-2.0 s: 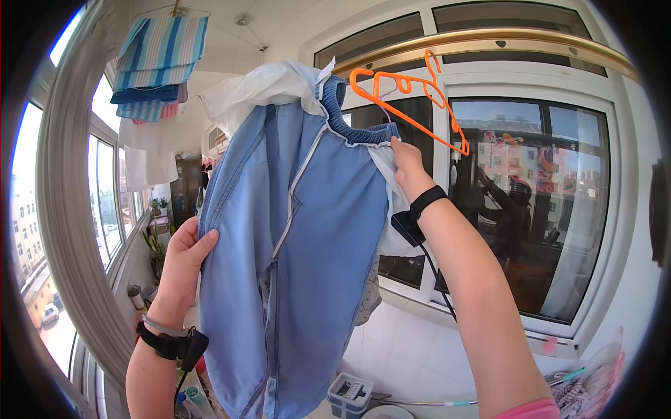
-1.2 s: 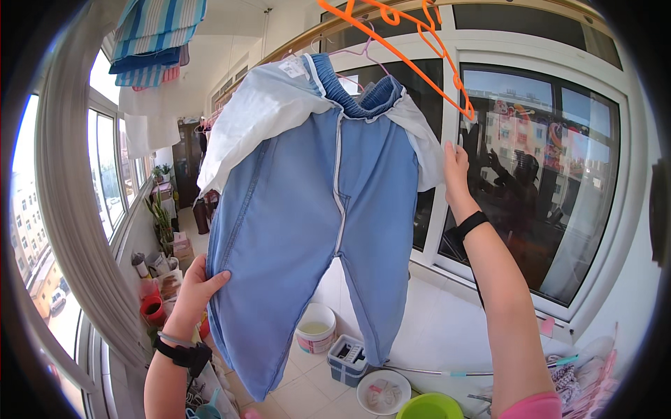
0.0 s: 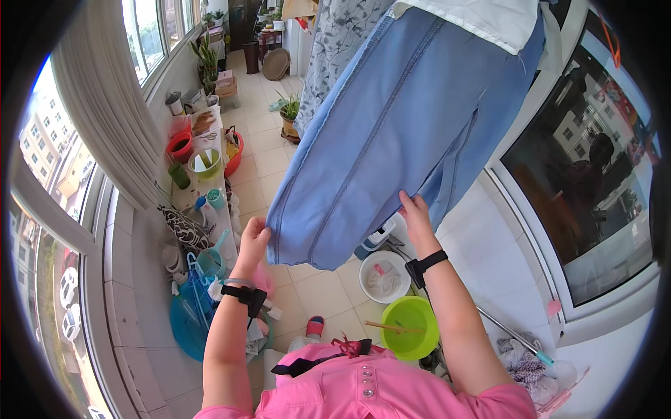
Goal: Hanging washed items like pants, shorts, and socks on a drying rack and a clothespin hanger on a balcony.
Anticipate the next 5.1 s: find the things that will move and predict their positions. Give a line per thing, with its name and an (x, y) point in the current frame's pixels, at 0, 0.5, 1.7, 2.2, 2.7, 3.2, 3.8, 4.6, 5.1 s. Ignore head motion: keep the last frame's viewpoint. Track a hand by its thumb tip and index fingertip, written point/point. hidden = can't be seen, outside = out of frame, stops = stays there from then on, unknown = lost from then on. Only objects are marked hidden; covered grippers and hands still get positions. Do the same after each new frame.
light blue pants on a hanger: (419, 120) (425, 130) (410, 72) (424, 88) (430, 95) (438, 102) (417, 90) (410, 82) (412, 108)
left hand: (269, 229)/(269, 223) (286, 234)/(283, 237) (421, 200)/(405, 174) (405, 211)/(405, 208) (393, 250)/(390, 239) (369, 264)/(366, 261) (359, 256)/(356, 253) (338, 250)/(339, 250) (352, 256)/(352, 257)
right hand: (400, 193)/(396, 192) (428, 225)/(420, 223) (460, 195)/(459, 193) (459, 262)/(459, 263) (434, 296)/(434, 292) (397, 307)/(393, 299) (439, 274)/(440, 266) (449, 221)/(443, 219) (438, 269)/(438, 268)

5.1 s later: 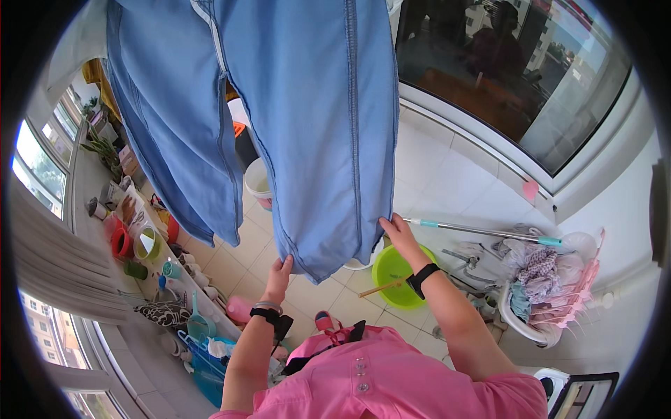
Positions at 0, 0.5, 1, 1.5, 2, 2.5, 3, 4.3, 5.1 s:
light blue pants on a hanger: (252, 94) (269, 99) (257, 47) (257, 47) (263, 50) (243, 61) (202, 71) (346, 160) hidden
left hand: (291, 257)/(295, 256) (301, 273)/(299, 265) (295, 290)/(290, 274) (288, 253)/(287, 248) (230, 215)/(219, 194) (246, 282)/(235, 272) (312, 223)/(303, 210) (397, 297)/(398, 297) (498, 394)/(515, 397)
right hand: (379, 222)/(380, 219) (392, 261)/(392, 254) (363, 235)/(375, 213) (348, 262)/(347, 261) (410, 293)/(410, 292) (416, 311)/(417, 311) (427, 351)/(427, 353) outside outside

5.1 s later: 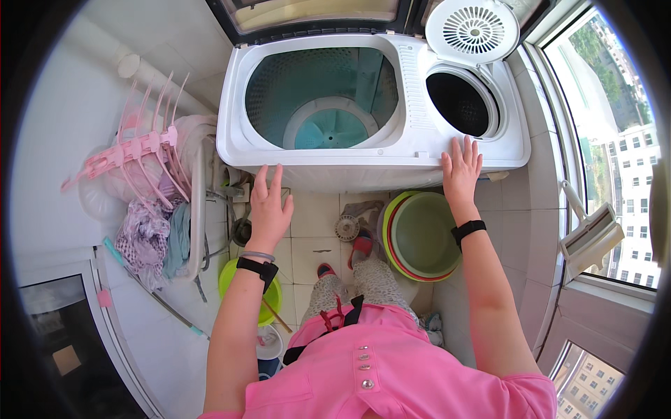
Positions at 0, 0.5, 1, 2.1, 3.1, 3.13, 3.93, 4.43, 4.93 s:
dark denim shorts: hidden hidden hidden hidden hidden hidden (455, 114) (455, 114) (427, 123)
round white slotted spinner cover: (348, 226) (348, 226) (348, 226) (347, 228) (316, 203) (316, 203) (316, 203) hidden hidden
left hand: (288, 199)/(279, 168) (269, 186)/(263, 155) (305, 254)/(305, 241) (336, 236)/(336, 237) (325, 255)/(325, 251) (324, 256)/(323, 252) (363, 157)/(369, 134) (474, 94)/(475, 91) (431, 143)/(428, 141)
right hand: (445, 153)/(457, 139) (448, 147)/(462, 132) (449, 151)/(464, 133) (361, 267)/(359, 263) (356, 264)/(357, 252) (358, 264)/(358, 251) (466, 192)/(484, 176) (472, 159)/(489, 145) (470, 170)/(483, 158)

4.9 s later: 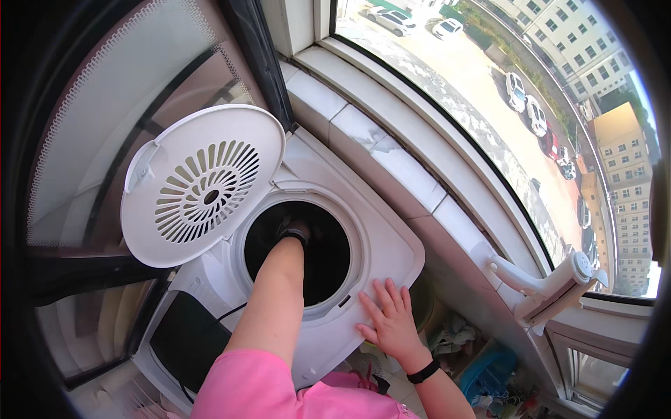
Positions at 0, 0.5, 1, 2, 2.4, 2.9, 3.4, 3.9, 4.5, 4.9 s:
dark denim shorts: (290, 261) (286, 251) (283, 244) (307, 280) (308, 293) (397, 384) outside outside outside outside
black sock: hidden hidden hidden (292, 216) (282, 194) (308, 265) (308, 265) hidden hidden hidden
left hand: (315, 230)/(312, 225) (301, 229)/(297, 219) (309, 269)/(315, 261) (285, 252)/(296, 253) (228, 231)/(245, 233) (256, 254)/(253, 257) (312, 289)/(304, 272) outside outside outside

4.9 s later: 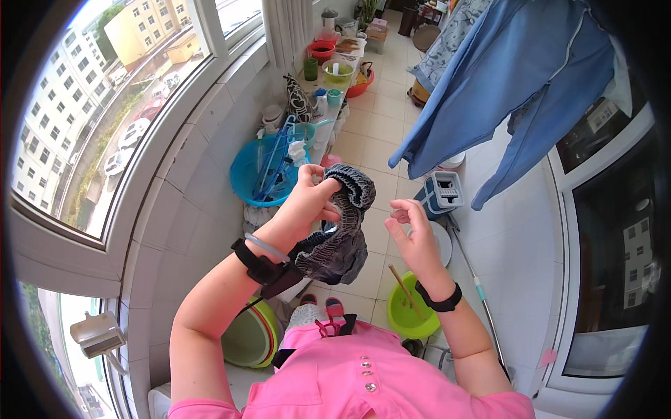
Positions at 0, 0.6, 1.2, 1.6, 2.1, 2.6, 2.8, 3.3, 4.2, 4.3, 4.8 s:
dark denim shorts: (338, 230) (359, 225) (374, 244) (406, 236) (435, 215) (417, 256) (424, 248) (493, 181) (398, 269) (410, 263) (423, 245)
left hand: (340, 179)/(328, 174) (320, 248)/(317, 199) (339, 193)/(338, 182) (367, 178)/(362, 169) (369, 228)/(369, 220) (394, 155)/(378, 153) (396, 155)/(378, 157) (424, 146)/(428, 130) (400, 240)/(409, 221) (416, 255)/(425, 231) (441, 191)/(436, 187)
right hand: (379, 231)/(391, 202) (399, 190)/(406, 183) (455, 246)/(461, 240) (480, 252)/(482, 250) (447, 270)/(453, 267) (514, 242)/(512, 241) (519, 246)/(517, 247) (566, 238)/(574, 223) (467, 240)/(460, 224) (463, 238)/(456, 222) (460, 249)/(464, 241)

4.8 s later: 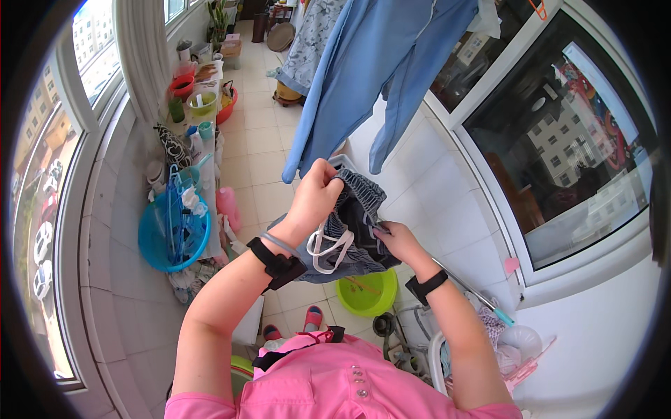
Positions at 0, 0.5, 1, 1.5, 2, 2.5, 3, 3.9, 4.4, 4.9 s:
dark denim shorts: (344, 236) (338, 251) (353, 249) (329, 249) (315, 246) (326, 244) (322, 243) (317, 232) (311, 233) (285, 249)
left hand: (338, 182)/(332, 181) (308, 246)/(304, 215) (338, 246)/(331, 213) (321, 220)/(333, 228) (309, 208)/(317, 218) (324, 241)/(311, 222) (313, 210)/(325, 222) (275, 200)/(264, 199) (322, 243)/(317, 233) (298, 222)/(289, 235)
right hand: (378, 223)/(378, 214) (363, 196)/(356, 196) (381, 219)/(382, 225) (372, 230)/(377, 213) (341, 248)/(340, 237) (363, 210)/(351, 209) (331, 264)/(337, 257) (355, 205)/(339, 204) (343, 213)/(325, 215) (334, 217)/(343, 210)

